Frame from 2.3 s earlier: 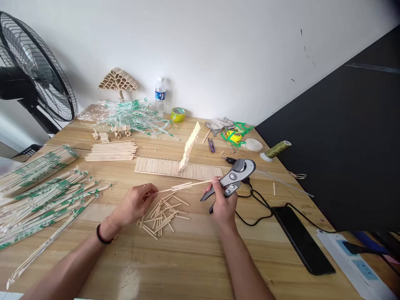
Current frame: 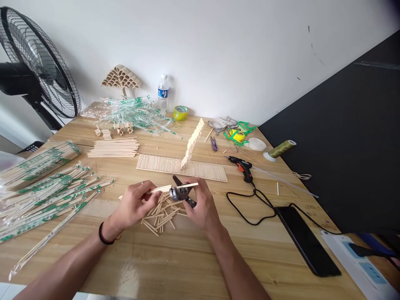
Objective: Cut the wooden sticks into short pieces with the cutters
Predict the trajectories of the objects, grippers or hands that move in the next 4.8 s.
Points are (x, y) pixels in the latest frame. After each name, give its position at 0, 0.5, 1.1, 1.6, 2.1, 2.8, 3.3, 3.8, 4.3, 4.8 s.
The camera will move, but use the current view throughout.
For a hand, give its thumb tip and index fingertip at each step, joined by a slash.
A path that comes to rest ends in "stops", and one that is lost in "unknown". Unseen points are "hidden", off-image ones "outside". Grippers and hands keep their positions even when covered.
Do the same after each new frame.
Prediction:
grey metal cutters: (181, 193) (177, 192) (181, 188) (175, 193) (170, 205) (167, 200) (183, 186) (188, 185) (190, 183) (193, 185)
wooden measuring jig with block ends: (148, 193) (152, 195) (145, 186) (141, 180) (141, 180) (141, 180) (141, 180) (141, 180) (143, 184) (159, 196)
thin wooden stick: (177, 187) (180, 186) (175, 182) (171, 185) (166, 197) (170, 194) (173, 191) (172, 194) (172, 191) (174, 191)
left hand: (159, 191)/(154, 199) (163, 194)/(162, 198) (156, 181)/(157, 188) (159, 193)/(167, 176) (165, 201)/(173, 191) (146, 174)/(154, 174) (169, 202)/(174, 208) (151, 185)/(149, 192) (149, 182)/(151, 183) (162, 192)/(163, 192)
right hand: (187, 196)/(183, 184) (184, 197)/(181, 183) (187, 197)/(188, 197) (182, 204)/(181, 202) (173, 211)/(172, 207) (176, 208)/(177, 210) (177, 194)/(178, 199) (180, 192)/(181, 198) stops

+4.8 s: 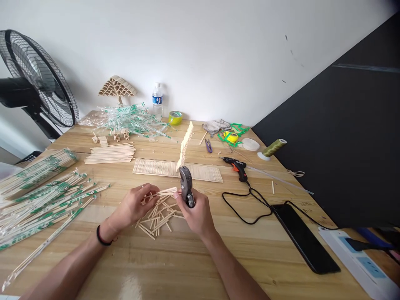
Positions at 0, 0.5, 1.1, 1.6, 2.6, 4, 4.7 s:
grey metal cutters: (187, 187) (183, 186) (188, 187) (188, 190) (195, 184) (196, 179) (179, 181)
wooden measuring jig with block ends: (150, 197) (151, 198) (151, 197) (151, 199) (126, 181) (134, 177) (135, 184)
left hand: (157, 195)/(158, 195) (161, 199)/(163, 198) (159, 197)/(162, 197) (159, 197)/(160, 199) (138, 179)/(137, 175) (143, 178)/(143, 178) (145, 182)/(145, 183)
right hand: (176, 192)/(177, 198) (173, 194)/(183, 196) (177, 194)/(180, 197) (175, 195)/(178, 199) (183, 190)/(182, 194) (186, 186)/(185, 190) (185, 193)/(183, 193)

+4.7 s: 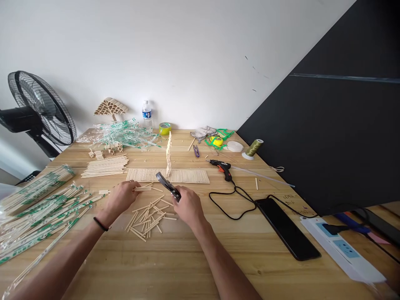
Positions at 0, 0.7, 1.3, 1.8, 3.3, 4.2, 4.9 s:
grey metal cutters: (169, 187) (159, 194) (186, 180) (213, 176) (167, 196) stops
wooden measuring jig with block ends: (126, 190) (129, 193) (145, 203) (143, 204) (136, 205) (138, 203) (125, 206)
thin wooden stick: hidden hidden (162, 197) (175, 190) (181, 183) (177, 180) (168, 182)
left hand: (138, 190)/(139, 191) (145, 187)/(136, 199) (155, 197)/(155, 207) (154, 202)/(156, 208) (151, 198)/(150, 206) (152, 196)/(148, 206) (147, 191)/(149, 193)
right hand: (175, 197)/(173, 197) (171, 200)/(164, 194) (171, 187)/(172, 189) (192, 177)/(194, 180) (172, 200)/(168, 189) (176, 200)/(170, 197) (172, 204)/(172, 202)

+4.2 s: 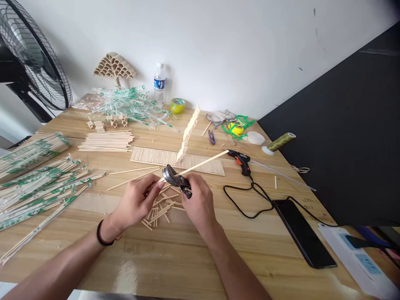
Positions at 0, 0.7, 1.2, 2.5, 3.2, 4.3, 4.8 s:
grey metal cutters: (177, 181) (176, 184) (169, 196) (192, 176) (211, 173) (209, 179) (197, 178)
wooden measuring jig with block ends: (145, 191) (128, 190) (129, 192) (129, 192) (135, 189) (153, 193) (144, 185)
thin wooden stick: (193, 167) (178, 168) (168, 173) (172, 187) (178, 181) (181, 183) (172, 171)
left hand: (163, 184)/(157, 195) (155, 176)/(156, 178) (164, 192)/(172, 186) (165, 193)/(172, 200) (153, 184)/(154, 183) (166, 190)/(165, 189) (159, 181)/(154, 183)
right hand: (187, 189)/(181, 186) (181, 192)/(181, 190) (169, 201)/(171, 197) (180, 182)/(179, 187) (191, 175)/(192, 175) (183, 181)/(189, 182) (186, 183)/(187, 178)

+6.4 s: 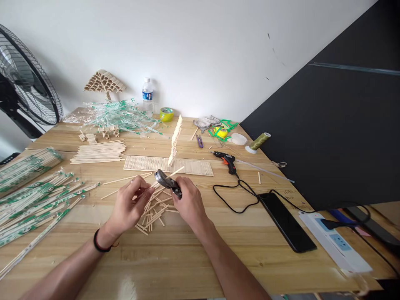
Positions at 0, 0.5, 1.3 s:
grey metal cutters: (168, 182) (172, 182) (163, 199)
wooden measuring jig with block ends: (138, 197) (121, 192) (117, 203)
thin wooden stick: (168, 177) (166, 177) (156, 196)
left hand: (152, 188)/(147, 196) (143, 178)/(142, 182) (157, 194)/(164, 189)
right hand: (175, 190)/(172, 188) (176, 191)/(177, 193) (166, 203)/(165, 200)

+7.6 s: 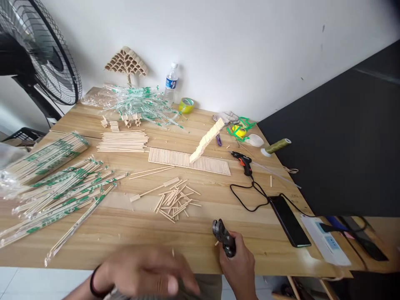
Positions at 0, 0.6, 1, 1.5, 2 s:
grey metal cutters: (224, 238) (241, 221) (235, 202) (216, 213) (217, 218)
wooden measuring jig with block ends: (154, 189) (163, 186) (180, 219) (174, 226) (175, 226)
thin wooden stick: (217, 242) (212, 216) (203, 209) (193, 217) (193, 217)
right hand: (222, 240)/(222, 235) (219, 215)/(217, 219) (213, 203)/(209, 206) (194, 214)/(196, 214) (196, 218)/(200, 215)

